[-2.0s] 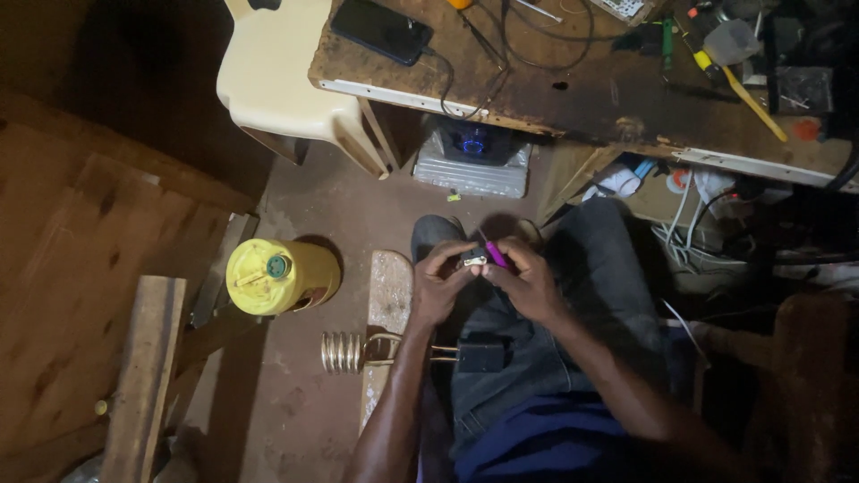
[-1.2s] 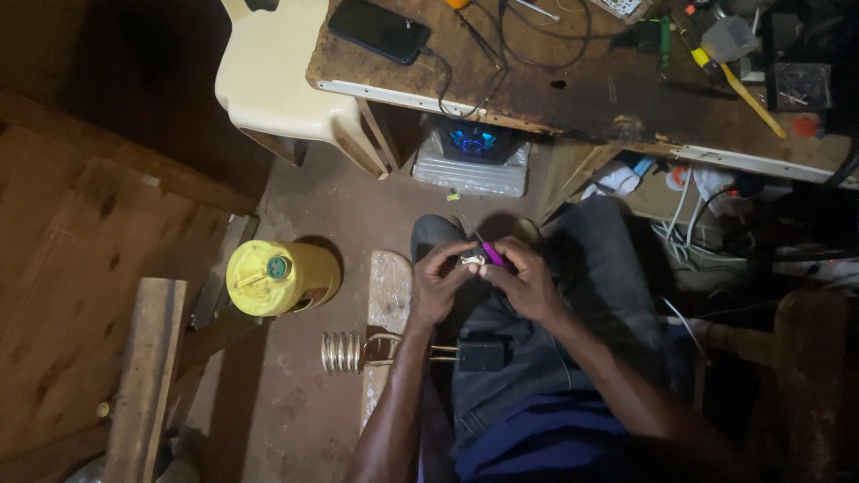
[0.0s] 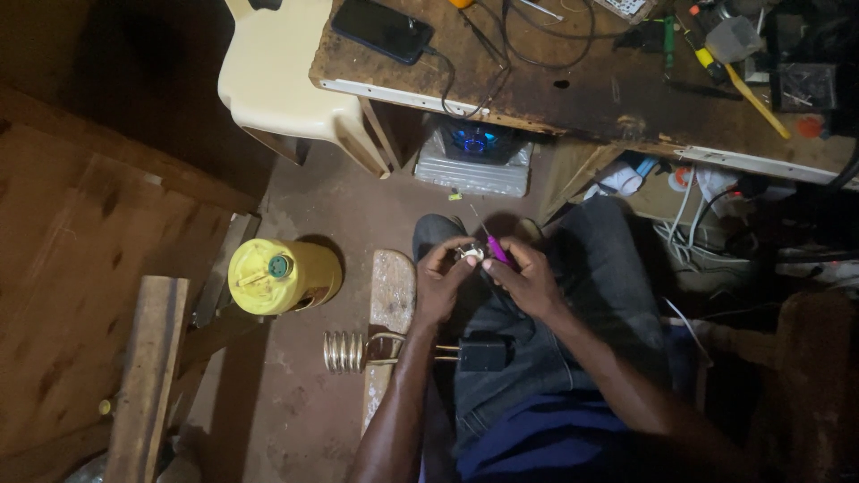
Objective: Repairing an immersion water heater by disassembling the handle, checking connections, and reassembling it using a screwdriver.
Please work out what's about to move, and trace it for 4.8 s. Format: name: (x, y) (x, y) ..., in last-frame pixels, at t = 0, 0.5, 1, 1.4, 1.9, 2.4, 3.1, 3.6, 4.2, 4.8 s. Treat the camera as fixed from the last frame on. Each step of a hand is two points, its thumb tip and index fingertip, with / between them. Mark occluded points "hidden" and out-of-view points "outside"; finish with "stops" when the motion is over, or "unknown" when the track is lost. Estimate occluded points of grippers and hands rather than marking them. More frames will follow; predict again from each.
purple screwdriver: (495, 247) (511, 235) (516, 233) (582, 200) (668, 68) (634, 50) (545, 200) (515, 239) stops
black plug cover: (628, 40) (628, 40) (628, 40) (628, 40) (628, 40) (635, 40) (519, 194) (488, 247) stops
right hand: (485, 263)/(488, 260) (501, 250)/(499, 241) (506, 246)/(505, 237) (559, 205)/(563, 203) (653, 82)/(644, 82) (627, 53)/(632, 38) (543, 199)/(543, 198) (496, 254)/(502, 238) stops

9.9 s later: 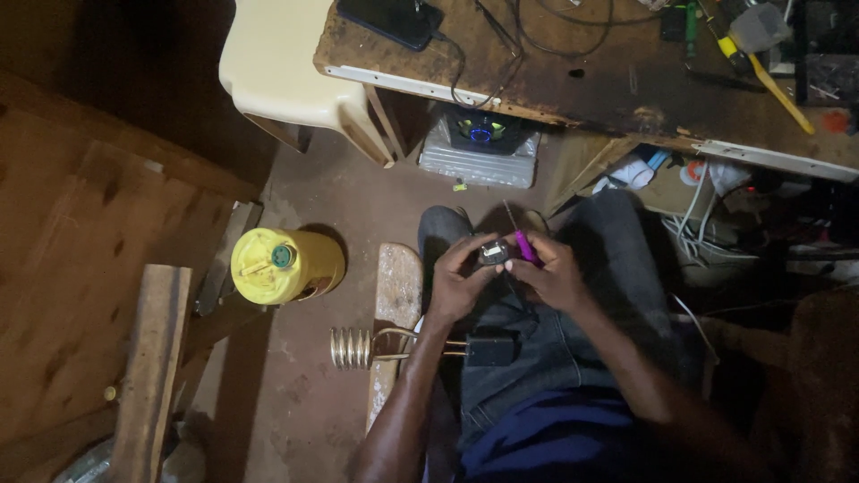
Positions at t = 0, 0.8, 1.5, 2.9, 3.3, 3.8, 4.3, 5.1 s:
black electrical plug with metal pins: (493, 252) (494, 247) (497, 248) (505, 252) (503, 254) (478, 239) (455, 235) (457, 237)
purple screwdriver: (523, 244) (521, 238) (523, 234) (544, 241) (546, 239) (571, 213) (689, 77) (697, 62)
left hand: (504, 267)/(494, 236) (493, 257)/(495, 233) (493, 261)/(488, 240) (511, 273)/(508, 256) (504, 270)/(510, 265) (484, 251)/(488, 257) (468, 245)/(468, 250) (473, 247)/(474, 238)
right hand: (504, 263)/(505, 241) (508, 258)/(505, 242) (513, 251)/(510, 232) (506, 261)/(504, 234) (507, 258)/(506, 233) (543, 237)/(540, 210) (638, 102)/(643, 68) (681, 82)/(673, 69)

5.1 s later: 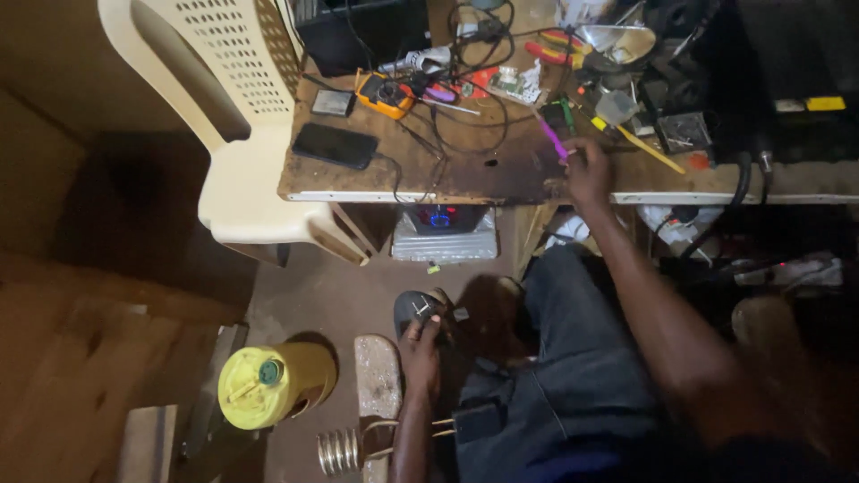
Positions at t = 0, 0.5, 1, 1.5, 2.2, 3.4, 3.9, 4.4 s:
purple screwdriver: (554, 141) (523, 137) (533, 117) stops
small translucent plastic box: (616, 107) (616, 107) (616, 107) (616, 107) (547, 106) (471, 97) stops
round solder wire spool: hidden hidden hidden hidden hidden (610, 89) (584, 84) (593, 87)
right hand: (572, 150)/(562, 142) (523, 169)/(515, 140) (521, 163)/(514, 158) (596, 113)/(633, 87) (539, 113)/(549, 77) (630, 91)/(631, 96) (592, 90)/(586, 71) (598, 89)/(602, 76)

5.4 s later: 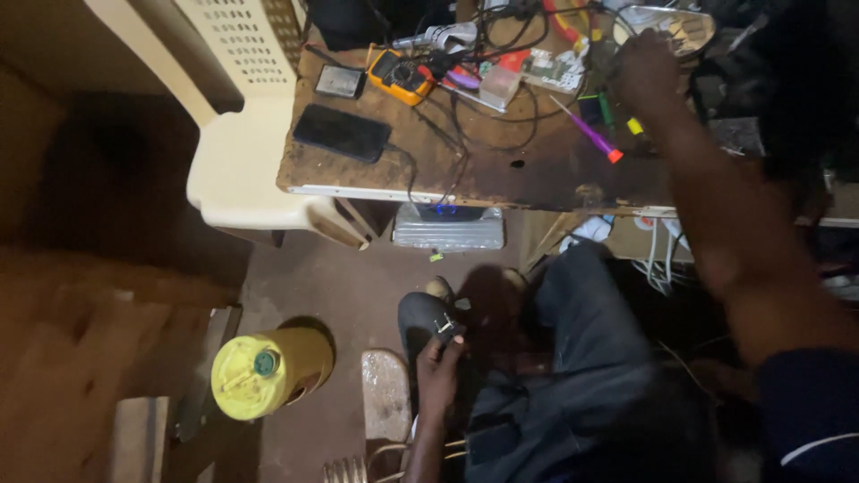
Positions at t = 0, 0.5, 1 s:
round solder wire spool: (621, 66) (638, 50) (625, 100)
right hand: (625, 81)/(631, 53) (633, 50)/(635, 51) (658, 93)/(614, 85)

